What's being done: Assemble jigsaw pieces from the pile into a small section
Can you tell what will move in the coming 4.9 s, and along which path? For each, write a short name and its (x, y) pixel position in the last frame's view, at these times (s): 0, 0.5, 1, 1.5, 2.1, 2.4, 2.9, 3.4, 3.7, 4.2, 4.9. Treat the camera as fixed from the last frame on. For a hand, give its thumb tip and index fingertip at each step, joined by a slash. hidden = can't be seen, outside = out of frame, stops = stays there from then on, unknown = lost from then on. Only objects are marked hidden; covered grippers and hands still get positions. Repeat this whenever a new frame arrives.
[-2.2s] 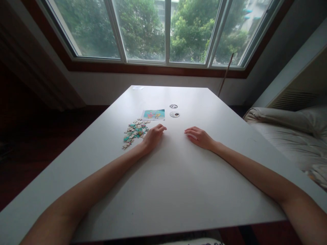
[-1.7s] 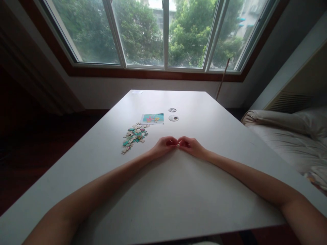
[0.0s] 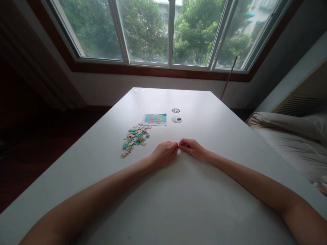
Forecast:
small teal jigsaw piece: (178, 146) (179, 146) (179, 147) (179, 147) (180, 147) (181, 146) (180, 148) (181, 146) (181, 143) (180, 139) (178, 136)
left hand: (176, 148)/(175, 152) (177, 150)/(176, 151) (177, 149)/(175, 152) (178, 149)/(175, 152) (177, 149)/(175, 152) (177, 149)/(176, 151) (166, 141)/(167, 137) (161, 136)/(162, 133) (155, 133)/(155, 128) (153, 133)/(156, 131) (153, 133)/(159, 131)
right hand: (180, 148)/(180, 149) (179, 148)/(180, 150) (179, 147)/(180, 149) (180, 145)/(180, 146) (179, 145)/(181, 144) (181, 142)/(180, 143) (183, 146)/(179, 147) (185, 146)/(182, 146) (186, 143)/(182, 145) (183, 144)/(178, 144) (181, 146)/(178, 139)

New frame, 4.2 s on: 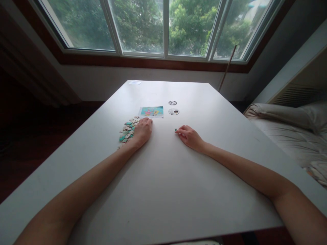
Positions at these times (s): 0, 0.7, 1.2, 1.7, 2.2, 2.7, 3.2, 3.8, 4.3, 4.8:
left hand: (149, 124)/(152, 122) (149, 125)/(155, 123) (149, 125)/(156, 124) (172, 139)/(179, 135) (180, 147)/(186, 141) (176, 140)/(179, 135) (176, 138)/(175, 136) (176, 140)/(173, 139) (174, 139)/(171, 141) (173, 139)/(172, 139)
right hand: (179, 135)/(175, 134) (177, 137)/(174, 130) (177, 137)/(173, 132) (176, 138)/(172, 134) (177, 141)/(178, 145) (177, 137)/(178, 142) stops

